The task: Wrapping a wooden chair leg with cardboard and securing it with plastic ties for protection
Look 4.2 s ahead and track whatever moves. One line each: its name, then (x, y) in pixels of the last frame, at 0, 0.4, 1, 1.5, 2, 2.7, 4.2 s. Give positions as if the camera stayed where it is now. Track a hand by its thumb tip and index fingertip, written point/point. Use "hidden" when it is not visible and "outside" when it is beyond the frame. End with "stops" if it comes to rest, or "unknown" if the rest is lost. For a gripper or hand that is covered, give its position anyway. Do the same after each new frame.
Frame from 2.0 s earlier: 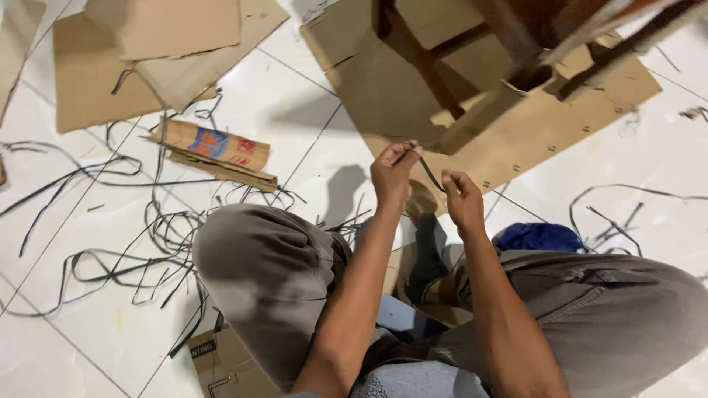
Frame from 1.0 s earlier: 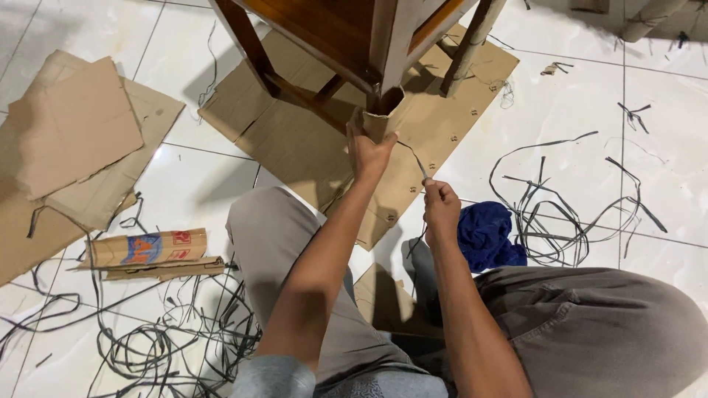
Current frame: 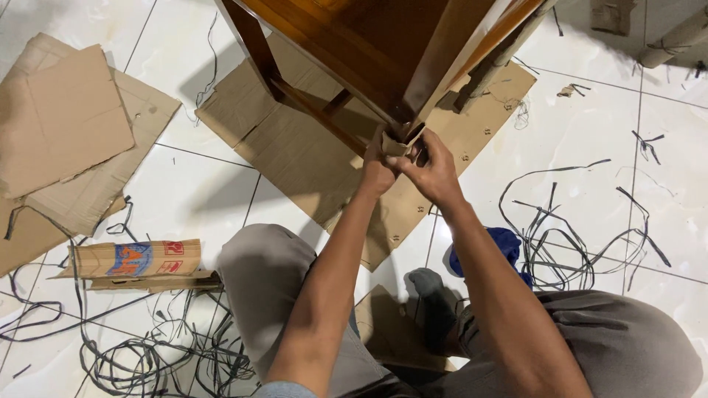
short black plastic tie: (412, 153) (401, 151) (385, 149) (372, 147) (372, 157) (386, 162) (391, 164)
left hand: (412, 150)/(403, 134) (405, 157)/(399, 135) (388, 157)/(389, 134) (383, 131)/(385, 128) (378, 156)/(377, 169) (384, 165)/(391, 166) (397, 173)/(400, 172)
right hand: (392, 161)/(409, 138) (379, 159)/(405, 143) (389, 161)/(403, 136) (388, 157)/(406, 133) (386, 158)/(405, 140) (386, 156)/(410, 143) (396, 163)/(398, 164)

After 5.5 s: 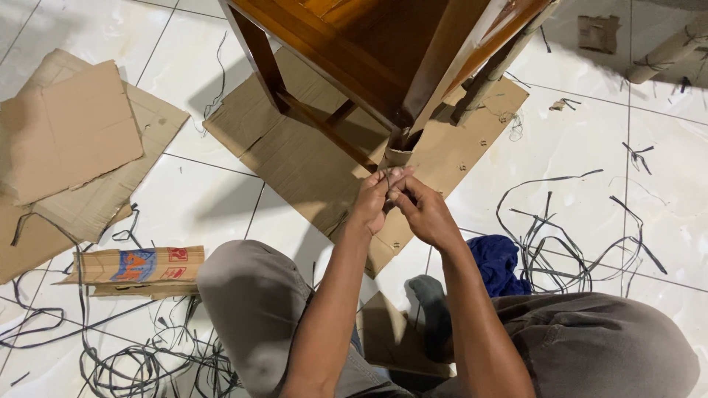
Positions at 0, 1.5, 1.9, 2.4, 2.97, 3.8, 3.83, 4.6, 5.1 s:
short black plastic tie: (391, 177) (397, 175) (395, 172) (396, 171) (394, 168) (392, 168) (392, 168) (384, 166) (388, 163)
left hand: (400, 166)/(401, 169) (396, 175)/(397, 175) (391, 182)/(393, 182) (377, 164)/(390, 171) (390, 170)/(394, 170) (388, 178)/(390, 168) (387, 177)/(390, 168) (379, 171)/(385, 172) (371, 160)/(360, 164)
right hand: (395, 196)/(395, 200) (404, 182)/(404, 183) (403, 181)/(397, 174) (403, 174)/(398, 176) (403, 174)/(404, 182) (400, 174)/(401, 180) (400, 174)/(400, 180) (395, 173)/(396, 180) (404, 167)/(404, 167)

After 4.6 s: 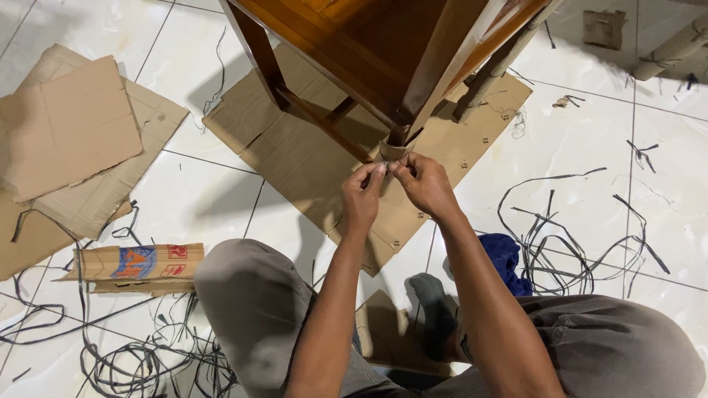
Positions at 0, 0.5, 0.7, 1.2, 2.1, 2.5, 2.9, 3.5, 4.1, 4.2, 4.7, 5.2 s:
short black plastic tie: (386, 164) (390, 160) (395, 160) (399, 163) (392, 159) (394, 158) (399, 166) stops
left hand: (381, 169)/(386, 169) (372, 157)/(361, 161) (371, 160)/(368, 161) (380, 169)/(384, 175) (363, 151)/(371, 159) (365, 161)/(373, 167) (391, 175)/(396, 181) (399, 183)/(400, 186) (402, 178)/(394, 171) (404, 179)/(397, 169) (398, 177)/(398, 173) (391, 167)/(395, 170)
right hand: (397, 171)/(397, 178) (406, 164)/(406, 165) (410, 160)/(412, 159) (419, 136)/(416, 139) (411, 153)/(420, 147) (411, 164)/(412, 165) (401, 174)/(403, 177) (408, 166)/(406, 169) (403, 174)/(406, 170) (404, 173)/(407, 170) (407, 167)/(409, 162) (402, 169)/(402, 163)

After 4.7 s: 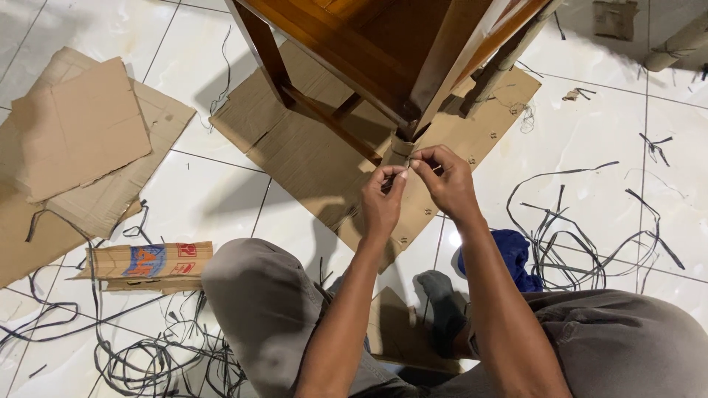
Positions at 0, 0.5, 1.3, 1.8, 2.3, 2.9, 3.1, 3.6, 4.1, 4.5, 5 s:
left hand: (403, 175)/(403, 171) (395, 165)/(399, 168) (407, 162)/(407, 165) (404, 163)/(404, 164) (403, 164)/(404, 165) (402, 169)/(404, 163) (401, 168)/(404, 164) (392, 165)/(393, 165) (394, 165)/(396, 166) (409, 166)/(409, 165) (407, 162)/(408, 160)
right hand: (412, 165)/(414, 160) (407, 167)/(407, 161) (415, 162)/(419, 160) (414, 164)/(409, 164) (414, 166)/(409, 161) (412, 169)/(410, 165) (411, 170)/(410, 166) (423, 168)/(424, 168) (425, 175)/(427, 182) (421, 179)/(419, 188) (412, 181)/(411, 187)

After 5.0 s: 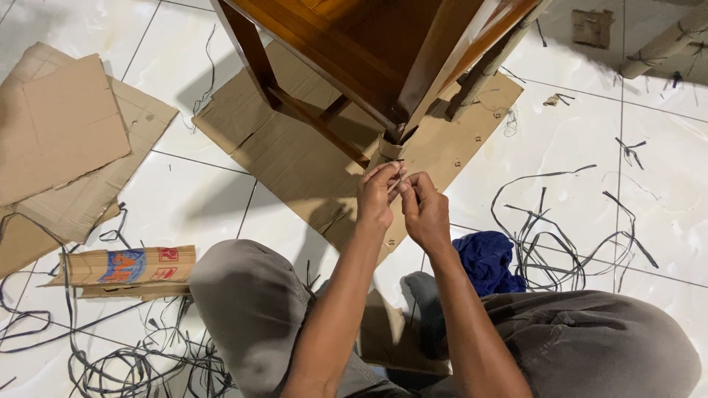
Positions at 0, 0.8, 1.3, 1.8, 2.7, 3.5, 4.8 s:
short black plastic strip: hidden hidden hidden hidden (292, 278) (293, 273) (301, 243)
left hand: (397, 166)/(397, 164) (381, 177)/(380, 177) (339, 227)/(338, 226) (286, 263)/(283, 263) (252, 291)/(238, 283) (269, 274)/(263, 267) (294, 267)/(292, 250)
right hand: (403, 185)/(401, 192) (384, 218)/(382, 224) (352, 254)/(351, 257) (309, 272)/(313, 273) (294, 281)/(301, 281) (299, 273)/(306, 274) (309, 253)/(309, 260)

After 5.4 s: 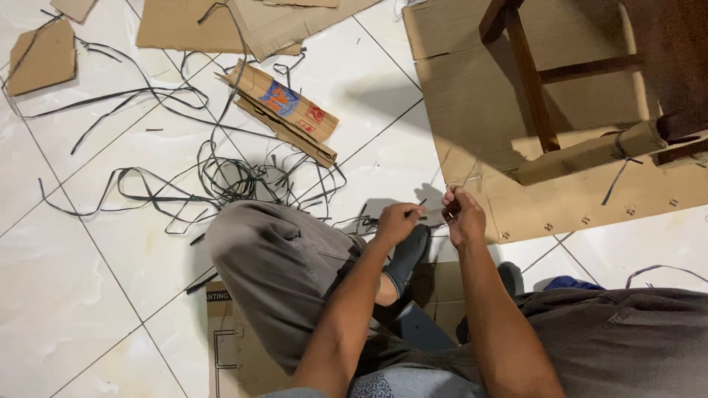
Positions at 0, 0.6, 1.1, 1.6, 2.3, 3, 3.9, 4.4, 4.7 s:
short black plastic strip: (462, 186) (452, 184) (417, 190) (387, 205) (352, 228) (385, 205) hidden hidden hidden
long black plastic strip: hidden hidden hidden hidden (297, 223) (342, 151) (382, 172) stops
left hand: (417, 212)/(423, 209) (416, 204)/(420, 202) (413, 215)/(415, 210) (347, 225)/(324, 211) (310, 226)/(322, 231) (357, 158)/(355, 154) (394, 182)/(391, 177) (370, 167)/(382, 167) (379, 167)/(391, 167)
right hand: (459, 189)/(455, 187) (448, 196)/(443, 192) (419, 199)/(415, 199) (392, 217)/(391, 223) (357, 260)/(355, 258) (389, 214)/(385, 213) (393, 197)/(393, 193) (438, 186)/(430, 190) (450, 186)/(447, 186)

